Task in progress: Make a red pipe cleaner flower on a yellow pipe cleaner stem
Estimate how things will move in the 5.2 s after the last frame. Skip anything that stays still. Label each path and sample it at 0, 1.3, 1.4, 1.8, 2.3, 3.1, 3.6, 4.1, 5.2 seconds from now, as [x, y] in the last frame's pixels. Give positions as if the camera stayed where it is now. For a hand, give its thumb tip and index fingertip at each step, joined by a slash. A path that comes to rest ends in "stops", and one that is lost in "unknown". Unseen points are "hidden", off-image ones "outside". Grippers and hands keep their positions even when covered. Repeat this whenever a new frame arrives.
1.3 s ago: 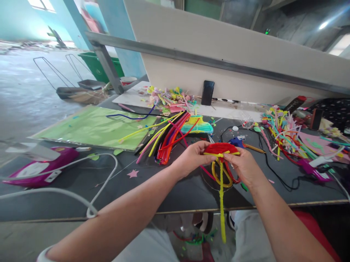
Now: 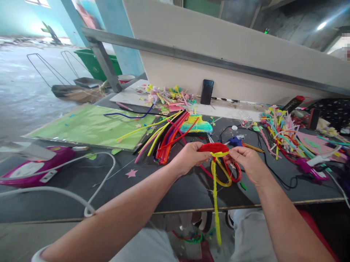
left hand: [213, 154]/[210, 154] [216, 156]/[213, 157] [217, 157]/[213, 158] [217, 156]/[215, 156] [219, 161]/[217, 156] [211, 162]/[212, 151] [216, 159]/[215, 150] [211, 150]/[213, 149] [207, 140]/[211, 143]
right hand: [229, 151]/[226, 155] [218, 160]/[215, 153] [218, 159]/[215, 154] [217, 156]/[215, 153] [216, 157]/[214, 154] [220, 159]/[216, 151] [216, 157]/[218, 149] [228, 147]/[220, 150] [214, 155]/[213, 155]

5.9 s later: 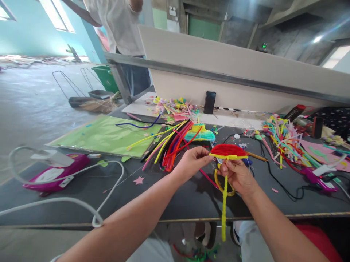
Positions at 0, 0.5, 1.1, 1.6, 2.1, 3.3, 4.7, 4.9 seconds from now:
red pipe cleaner flower with yellow stem: [227, 158] [227, 159] [221, 161] [214, 159] [213, 158] [219, 167] [222, 164] [221, 164]
left hand: [214, 157]/[211, 159] [212, 154]/[211, 158] [217, 161]/[216, 152] [215, 159]/[217, 156] [215, 160]/[216, 157] [217, 158]/[219, 161] [210, 160]/[213, 159] [211, 160]/[213, 159]
right hand: [226, 162]/[225, 163] [224, 163]/[225, 164] [218, 167]/[217, 166] [228, 157]/[224, 158] [216, 164]/[217, 165] [216, 171]/[215, 169] [220, 165]/[217, 159] [219, 166]/[216, 161]

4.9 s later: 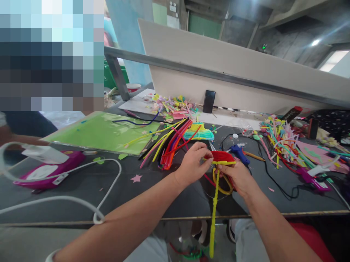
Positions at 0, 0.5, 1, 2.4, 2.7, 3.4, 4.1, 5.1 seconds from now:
red pipe cleaner flower with yellow stem: [220, 163] [224, 162] [223, 163] [217, 166] [217, 163] [221, 163] [220, 166] [228, 160]
left hand: [210, 159]/[212, 158] [211, 160]/[213, 156] [209, 159]/[210, 157] [186, 137]/[172, 122] unknown
right hand: [218, 165]/[215, 160] [223, 163]/[220, 158] [221, 166]/[218, 160] [217, 169]/[215, 169] [217, 168]/[215, 166] [220, 165]/[219, 163] [218, 169]/[218, 169] [227, 163]/[226, 164]

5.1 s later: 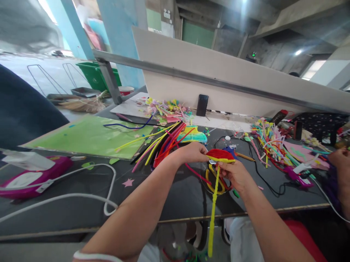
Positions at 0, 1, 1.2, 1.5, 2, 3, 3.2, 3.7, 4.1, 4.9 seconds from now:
yellow pipe cleaner: [142, 138] [142, 138] [142, 138] [142, 138] [142, 138] [142, 138] [142, 138] [142, 138] [142, 138] [149, 129]
left hand: [209, 160]/[203, 162] [218, 165]/[215, 162] [217, 163]/[214, 162] [216, 162]/[213, 161] [217, 163]/[212, 163] [215, 155]/[211, 159] [215, 153]/[211, 158] [182, 116]/[182, 118] [147, 132]/[149, 130] [145, 134]/[148, 134]
right hand: [218, 163]/[218, 164] [214, 167]/[213, 161] [214, 168]/[212, 161] [218, 165]/[216, 163] [217, 165]/[215, 164] [223, 164]/[221, 161] [224, 163]/[223, 160] [225, 162]/[225, 159] [222, 163]/[223, 161] [218, 165]/[218, 163]

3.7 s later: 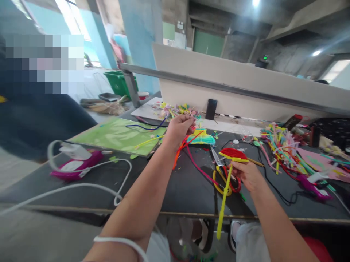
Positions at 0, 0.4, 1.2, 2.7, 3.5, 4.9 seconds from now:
yellow pipe cleaner: [155, 138] [155, 138] [165, 130] [216, 150] [196, 146] [215, 154]
left hand: [194, 119]/[194, 121] [162, 132]/[164, 131] [160, 134]/[162, 134] [198, 147]/[203, 149] [213, 161]/[216, 158] [229, 179]/[229, 176]
right hand: [232, 163]/[232, 161] [230, 165]/[230, 163] [226, 166]/[226, 164] [235, 162]/[235, 156] [228, 162]/[228, 156] [227, 161]/[228, 160]

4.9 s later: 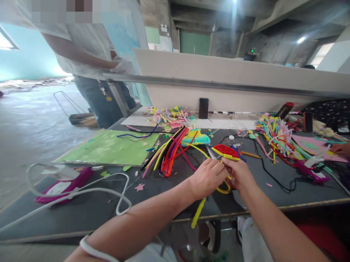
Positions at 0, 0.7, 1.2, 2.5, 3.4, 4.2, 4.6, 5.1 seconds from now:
red pipe cleaner flower with yellow stem: [224, 156] [228, 154] [225, 156] [225, 156] [219, 162] [225, 155] [222, 158] [215, 161]
yellow pipe cleaner: [206, 154] [218, 164] [215, 171] [214, 166] [209, 158] [237, 160] [214, 155] [211, 163]
left hand: [224, 177]/[225, 174] [207, 150]/[207, 154] [213, 158]/[212, 160] [205, 148]/[206, 146] [202, 145]/[200, 144] [208, 164]/[211, 158] [217, 164]/[219, 161] [217, 163]/[215, 167]
right hand: [221, 159]/[222, 158] [227, 157]/[226, 153] [223, 159]/[223, 154] [224, 159]/[223, 157] [216, 165]/[215, 162] [225, 158]/[225, 156] [222, 161]/[220, 156] [215, 165]/[213, 160]

